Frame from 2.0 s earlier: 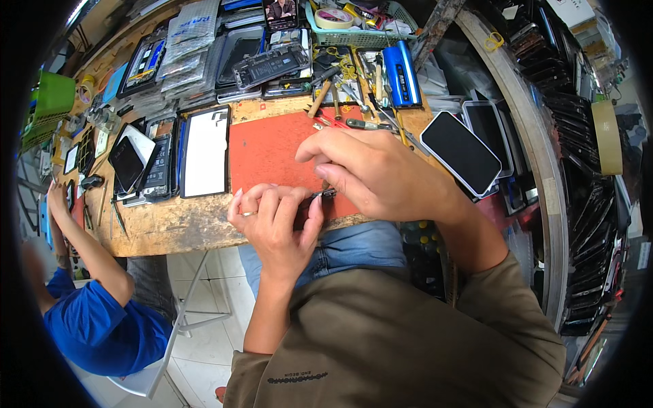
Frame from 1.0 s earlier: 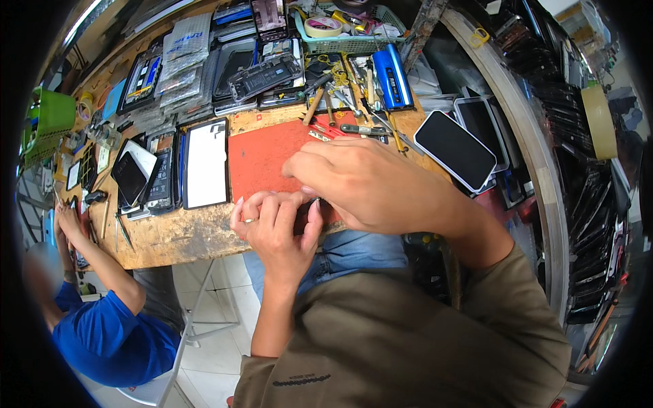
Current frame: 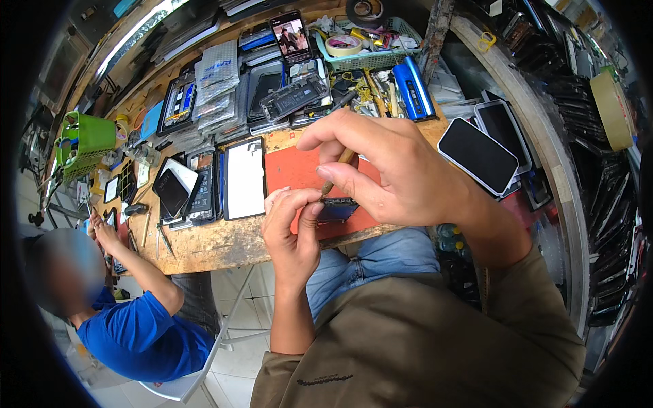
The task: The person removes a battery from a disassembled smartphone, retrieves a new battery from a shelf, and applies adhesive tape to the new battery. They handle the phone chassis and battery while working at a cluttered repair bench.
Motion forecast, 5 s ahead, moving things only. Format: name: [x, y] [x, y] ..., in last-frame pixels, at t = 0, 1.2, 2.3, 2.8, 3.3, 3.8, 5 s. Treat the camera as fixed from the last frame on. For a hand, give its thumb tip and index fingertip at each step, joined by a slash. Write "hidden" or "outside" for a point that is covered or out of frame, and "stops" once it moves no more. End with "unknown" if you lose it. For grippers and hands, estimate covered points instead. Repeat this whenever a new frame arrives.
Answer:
phone screen assembly with blue backing: [336, 209] [318, 201] [373, 149] [370, 152] [338, 180] [322, 172] [274, 150]
brass precision screwdriver: [340, 167] [277, 161] hidden hidden [385, 131] stops
open smartphone chassis: [294, 98] hidden [301, 93] [299, 85] [301, 78] [300, 60] [335, 219]
black phone battery: [294, 101] hidden [301, 96] [299, 88] [301, 82] [301, 64] [334, 223]
left hand: [318, 201]/[318, 197] [295, 187]/[294, 179] [291, 114]/[286, 78] [283, 105]/[286, 69] [288, 101]/[285, 72] [287, 89]/[276, 51] [324, 245]/[312, 199]
right hand: [328, 169]/[308, 143] [285, 140]/[260, 120] [379, 173]/[370, 169] [374, 178]/[367, 174] [350, 193]/[349, 183] [339, 172]/[335, 166] [405, 187]/[409, 167]

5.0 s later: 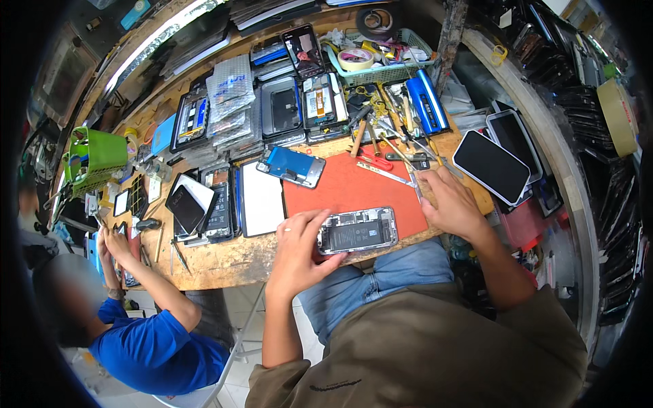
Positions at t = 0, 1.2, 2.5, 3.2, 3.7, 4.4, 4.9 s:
flat metal pry tool: [417, 187] [436, 185] [380, 249] [379, 247] stops
left hand: [343, 257]/[332, 212] [335, 247]/[332, 225] [357, 255]/[348, 228] [355, 255]/[345, 225] [353, 257]/[343, 226] [347, 252]/[342, 225] [326, 254]/[335, 223]
right hand: [422, 197]/[425, 178] [453, 199]/[453, 198] [387, 268]/[397, 270] [383, 268]/[388, 265] [389, 276]/[383, 267] [396, 272]/[387, 258] [386, 271]/[379, 264]

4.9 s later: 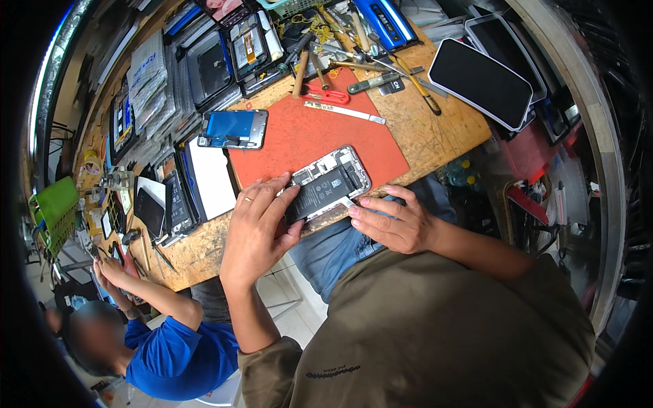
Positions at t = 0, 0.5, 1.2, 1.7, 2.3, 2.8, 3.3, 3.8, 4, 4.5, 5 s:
open smartphone chassis: [325, 188] [326, 187] [325, 185] [324, 184] [317, 182] [316, 186] [310, 193] [317, 189] [318, 193] [320, 186] [321, 184]
black phone battery: [324, 192] [326, 190] [323, 189] [322, 187] [314, 191] [312, 193] [309, 199] [316, 186] [313, 181] [404, 95] [386, 134]
flat metal pry tool: [349, 204] [346, 204] [329, 207] [325, 207] [383, 116] stops
left hand: [295, 225]/[295, 188] [296, 223]/[295, 190] [292, 223]/[294, 192] [291, 220]/[293, 192] [298, 220]/[294, 192] [314, 219]/[285, 166] [319, 219]/[278, 161] [319, 218]/[278, 163] [320, 218]/[272, 162] [311, 231]/[264, 195] [306, 227]/[294, 219]
right hand: [370, 230]/[359, 223] [380, 231]/[360, 220] [353, 229]/[338, 222] [350, 233]/[334, 223] [348, 197]/[339, 177] [351, 188]/[339, 175] [335, 183]/[329, 173] [347, 180]/[334, 168] [342, 173]/[330, 158] [415, 84]/[411, 95] [399, 150]/[390, 138]

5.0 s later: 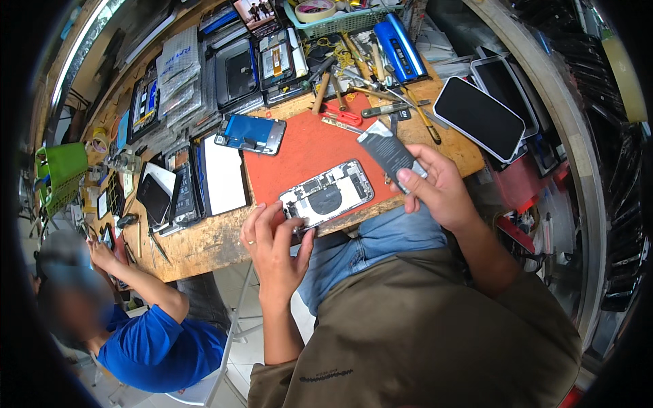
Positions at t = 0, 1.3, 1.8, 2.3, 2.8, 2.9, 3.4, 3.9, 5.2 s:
black phone battery: [392, 156] [561, 64] [557, 66] [553, 68] hidden hidden hidden hidden hidden
left hand: [307, 234]/[297, 224] [277, 208]/[266, 186] [324, 227]/[313, 182] [266, 218]/[257, 166] [222, 311]/[229, 298] [224, 303]/[230, 288] [263, 313]/[266, 300] [359, 357]/[363, 339] [395, 374]/[398, 359]
right hand: [402, 171]/[394, 160] [558, 99]/[569, 67] [560, 80]/[563, 63] [569, 163]/[588, 138] [452, 404]/outside [446, 392]/[438, 393] [415, 371]/[432, 372] [357, 402]/[359, 396] unknown

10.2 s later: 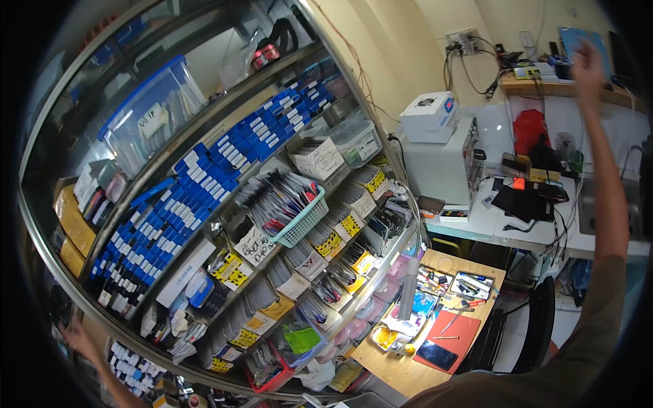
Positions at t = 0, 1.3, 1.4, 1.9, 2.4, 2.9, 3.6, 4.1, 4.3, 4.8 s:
left hand: [70, 318]/[60, 318] [116, 336]/[108, 346] stops
right hand: [577, 53]/[578, 40] [286, 97]/[286, 96] [286, 98]/[287, 97] [290, 104]/[289, 100] [291, 103]/[290, 101] [283, 91]/[285, 80] [269, 124]/[262, 102] [292, 152]/[283, 129] [303, 157]/[291, 136] [298, 156]/[291, 136]

